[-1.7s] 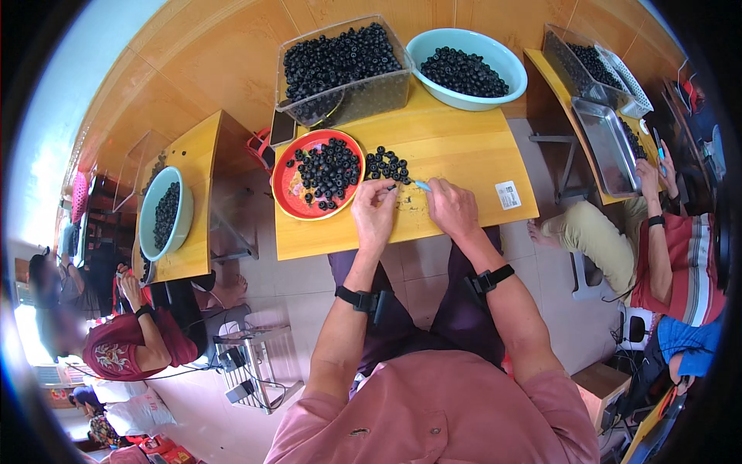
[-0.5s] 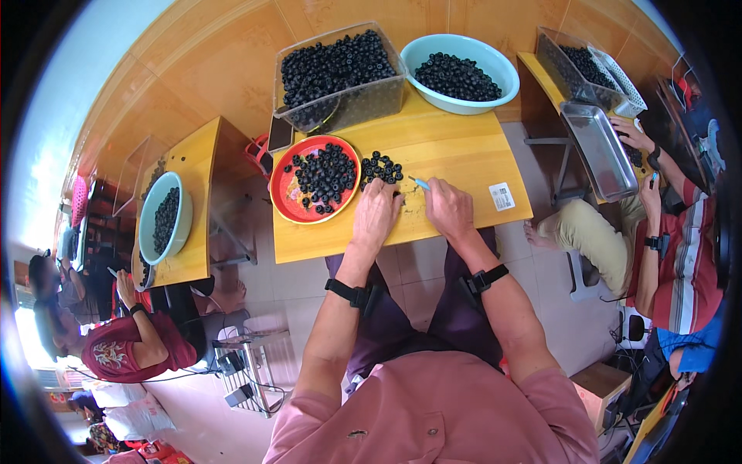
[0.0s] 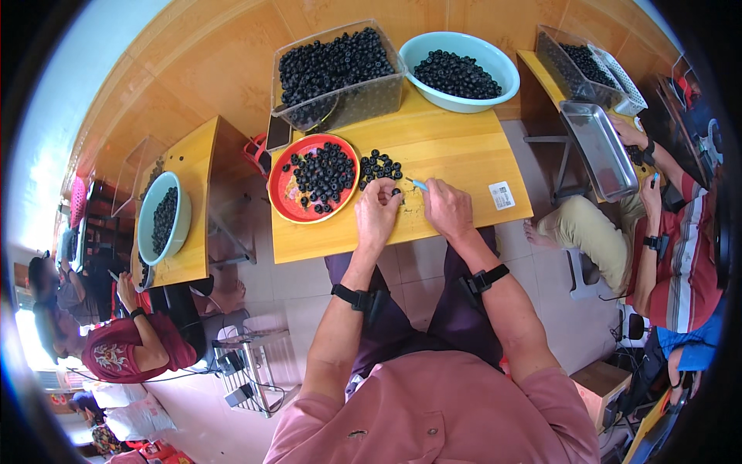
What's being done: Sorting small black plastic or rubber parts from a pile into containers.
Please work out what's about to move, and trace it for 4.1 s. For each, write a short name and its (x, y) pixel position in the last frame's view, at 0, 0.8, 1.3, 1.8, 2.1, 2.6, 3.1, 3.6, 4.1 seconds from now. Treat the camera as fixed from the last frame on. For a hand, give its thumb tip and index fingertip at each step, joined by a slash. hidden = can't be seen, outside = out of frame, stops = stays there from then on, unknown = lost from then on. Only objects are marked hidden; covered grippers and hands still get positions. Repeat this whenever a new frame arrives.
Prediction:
left hand: (400, 196)/(392, 185) (402, 196)/(394, 184) (398, 194)/(392, 184) (346, 175)/(344, 164) (388, 187)/(390, 178) (389, 193)/(392, 181) (399, 196)/(390, 189) stops

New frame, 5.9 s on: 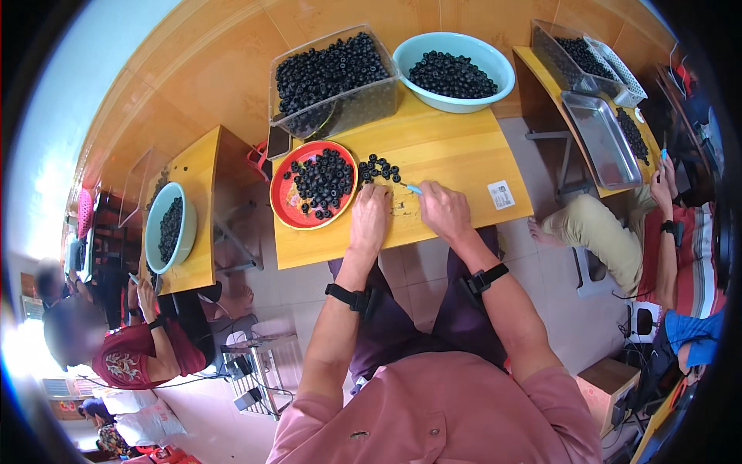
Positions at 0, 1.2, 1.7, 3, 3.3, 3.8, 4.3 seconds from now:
left hand: (388, 196)/(387, 191) (402, 197)/(395, 187) (403, 197)/(395, 185) (388, 195)/(396, 175) (391, 205)/(403, 185) (397, 198)/(396, 190) (405, 197)/(401, 188)

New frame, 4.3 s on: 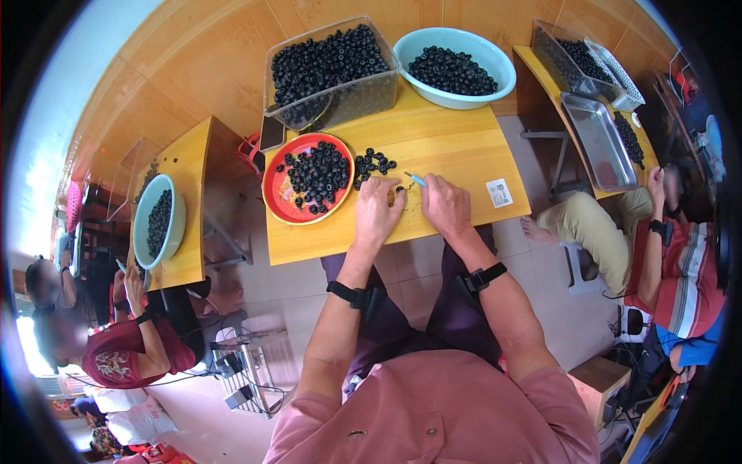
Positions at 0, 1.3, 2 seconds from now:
small blue-handled trimming knife: (419, 180) (408, 191) (411, 184)
small black ring part: (399, 189) (395, 188) (381, 189)
left hand: (399, 193)/(396, 183) (398, 193)/(390, 179) (383, 190)/(378, 181)

